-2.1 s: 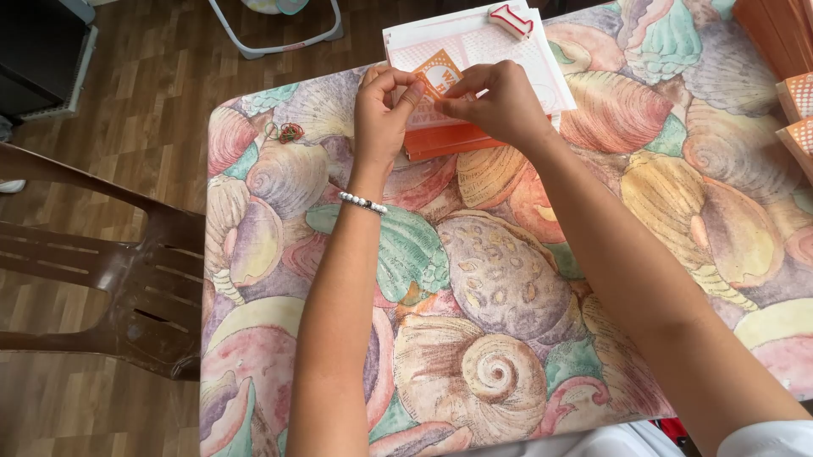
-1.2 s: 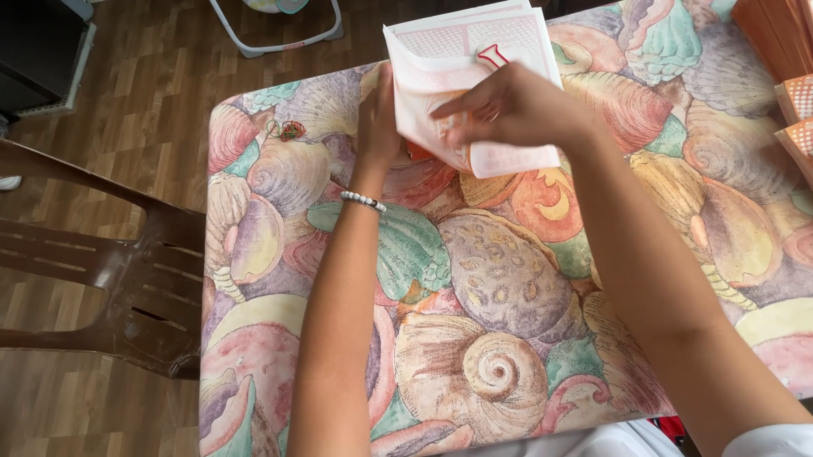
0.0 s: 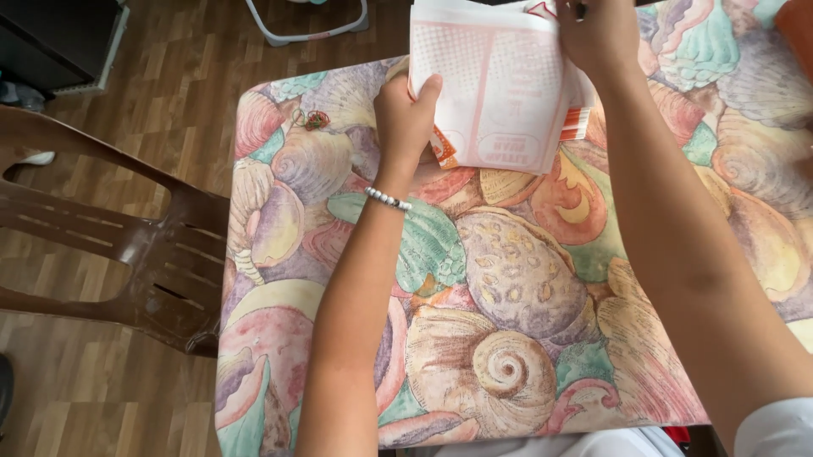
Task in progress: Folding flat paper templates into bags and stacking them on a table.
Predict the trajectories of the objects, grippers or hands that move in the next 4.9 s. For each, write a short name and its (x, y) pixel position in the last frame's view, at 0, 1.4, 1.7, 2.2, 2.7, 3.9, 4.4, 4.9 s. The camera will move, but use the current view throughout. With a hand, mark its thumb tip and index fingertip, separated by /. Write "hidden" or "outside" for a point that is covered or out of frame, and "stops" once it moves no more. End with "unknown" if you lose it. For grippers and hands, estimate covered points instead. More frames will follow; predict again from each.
orange and white printed paper bag template: (489, 86) (576, 157) (572, 154) (569, 158) (567, 155) (577, 311) stops
red binder clip: (544, 10) (573, 40) (573, 40) (573, 40) (573, 40) hidden hidden hidden
left hand: (437, 78)/(424, 105) (491, 155)/(489, 166) (490, 157)/(489, 162) (481, 158)/(479, 177) (486, 162)/(478, 146) (482, 236)/(485, 224) (496, 235)/(499, 236) (502, 236)/(498, 241)
right hand: outside/(571, 10) (628, 165)/(643, 139) (627, 171)/(642, 143) (629, 167)/(641, 142) (621, 172)/(626, 152) (555, 235)/(549, 231) (555, 235)/(550, 224) (579, 238)/(570, 243)

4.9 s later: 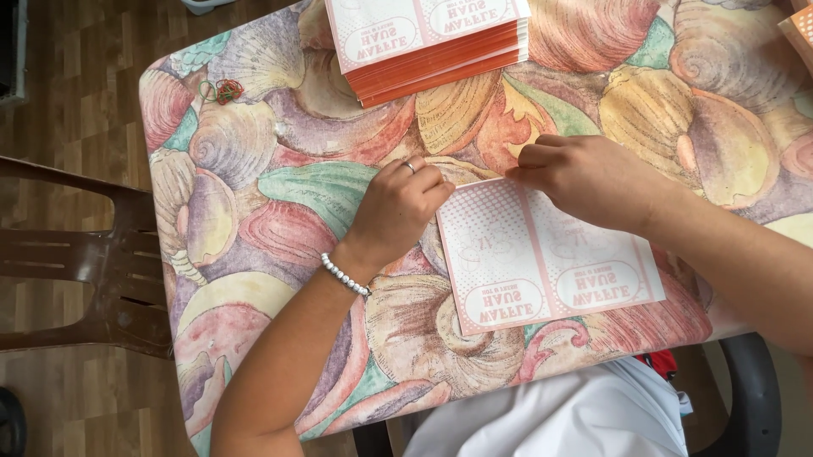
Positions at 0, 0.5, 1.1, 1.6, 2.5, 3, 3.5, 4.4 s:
left hand: (450, 187)/(447, 193) (456, 195)/(457, 197) (455, 197)/(459, 195) (461, 199)/(455, 198) (462, 222)/(477, 190) (459, 219)/(483, 188) (462, 218)/(484, 187) (480, 214)/(498, 197)
right hand: (532, 174)/(524, 182) (529, 186)/(533, 191) (528, 193)/(510, 187) (527, 194)/(504, 188) (535, 190)/(540, 193) (585, 180)/(564, 174) (638, 166)/(606, 164) (626, 169)/(608, 176)

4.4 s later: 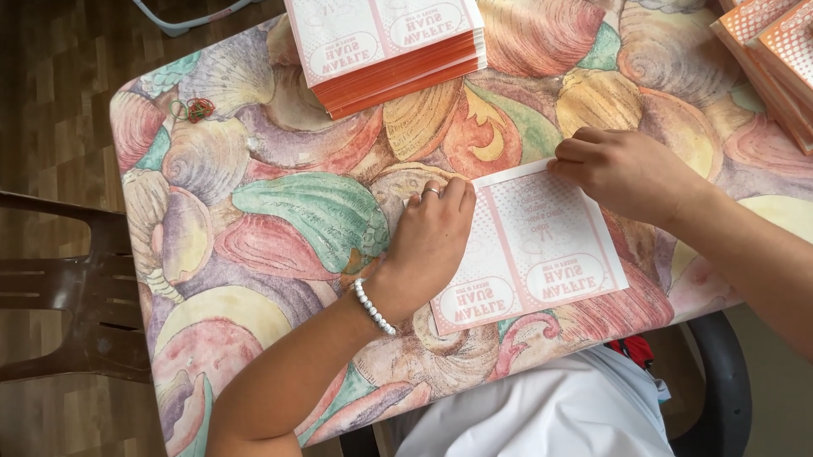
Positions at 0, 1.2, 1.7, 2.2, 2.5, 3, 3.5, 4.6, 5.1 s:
orange and white printed paper bag template: (506, 246) (508, 244) (504, 243) (503, 244) (506, 244) (545, 163) (508, 161) (498, 243) (502, 242)
left hand: (446, 215)/(462, 198) (465, 208)/(501, 173) (466, 204)/(498, 176) (513, 187)/(487, 164) (519, 203)/(500, 179) (478, 145)/(454, 160) (461, 161)/(464, 155) (431, 233)/(416, 190) (433, 230)/(414, 180)
right hand: (580, 164)/(565, 172) (592, 169)/(562, 160) (533, 179)/(525, 180) (573, 171)/(574, 174) (580, 164)/(568, 165) (634, 109)/(647, 19) (468, 121)/(491, 37) (428, 170)/(421, 166) (427, 172)/(426, 169)

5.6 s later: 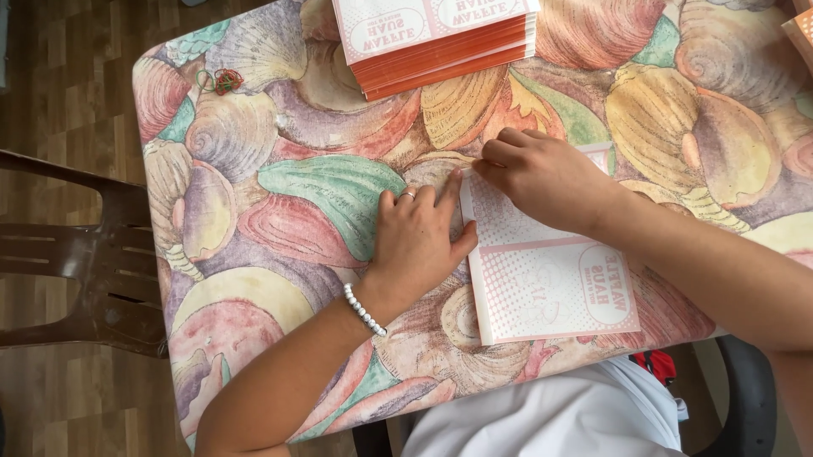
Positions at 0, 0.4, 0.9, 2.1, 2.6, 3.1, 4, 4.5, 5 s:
left hand: (474, 228)/(459, 175) (472, 226)/(460, 172) (470, 226)/(458, 171) (483, 211)/(493, 165) (489, 204)/(501, 160) (492, 216)/(500, 165) (499, 204)/(513, 162) (502, 198)/(526, 163) (480, 196)/(498, 175)
right hand: (492, 175)/(493, 175) (498, 178)/(504, 184) (494, 177)/(490, 177) (596, 163)/(560, 158) (597, 180)/(563, 169) (593, 177)/(569, 163) (590, 170)/(575, 166) (562, 174)/(554, 175) (601, 173)/(609, 180)

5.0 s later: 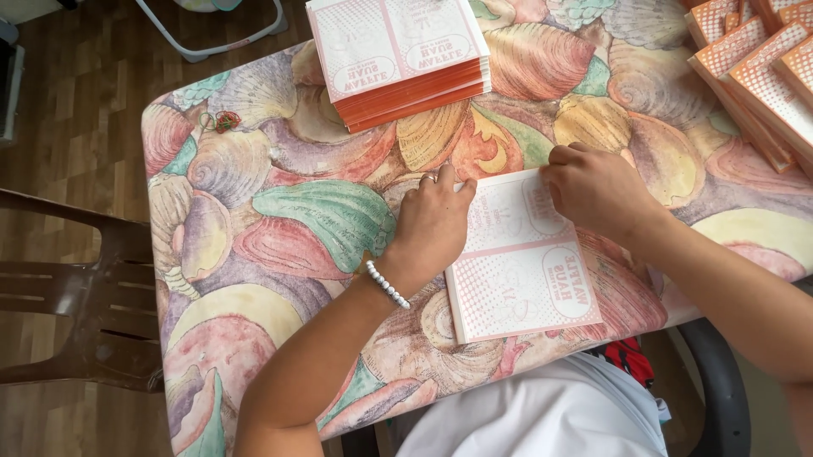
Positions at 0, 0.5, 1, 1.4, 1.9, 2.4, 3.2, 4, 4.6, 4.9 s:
orange and white printed paper bag template: (516, 250) (517, 251) (516, 251) (509, 214) (515, 146) (506, 169) (500, 158) (495, 179) (461, 221) (478, 219)
left hand: (452, 208)/(467, 189) (448, 209)/(454, 194) (451, 199)/(438, 190) (444, 162)/(432, 160) (448, 172)/(455, 159) (418, 145)/(420, 125) (470, 171)/(431, 115) (451, 163)/(447, 151) (441, 173)/(440, 171) (437, 172)/(436, 166)
right hand: (557, 184)/(564, 190) (523, 191)/(527, 196) (545, 165)/(565, 175) (558, 110)/(534, 93) (532, 135)/(537, 113) (546, 138)/(535, 135) (510, 166)/(510, 126) (516, 192)/(526, 95) (522, 250)/(516, 206) (541, 205)/(529, 113)

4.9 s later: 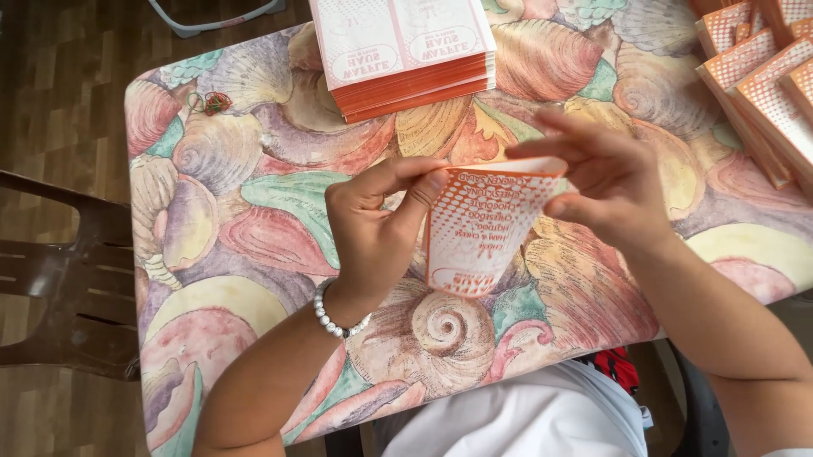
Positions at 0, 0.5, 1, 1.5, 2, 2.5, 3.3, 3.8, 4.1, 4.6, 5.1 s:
orange and white printed paper bag template: (483, 225) (497, 198) (499, 211) (503, 205) (497, 169) (505, 159) (509, 161) (510, 161) (508, 162) (503, 164) (507, 157)
left hand: (442, 172)/(441, 166) (448, 168)/(442, 154) (450, 171)/(446, 162) (437, 167)/(436, 161) (426, 180)/(426, 169) (452, 184)/(463, 167) (458, 187)/(470, 150) (455, 187)/(478, 146) (457, 189)/(480, 147) (451, 194)/(476, 148) (468, 192)/(480, 142)
right hand: (548, 213)/(540, 115) (550, 166)/(556, 155) (562, 158)/(568, 142) (453, 174)/(470, 137) (464, 191)/(473, 200) (484, 200)/(493, 199) (537, 208)/(526, 194) (559, 197)/(550, 187) (555, 209)/(534, 202) (528, 150)/(505, 136) (532, 207)/(523, 190)

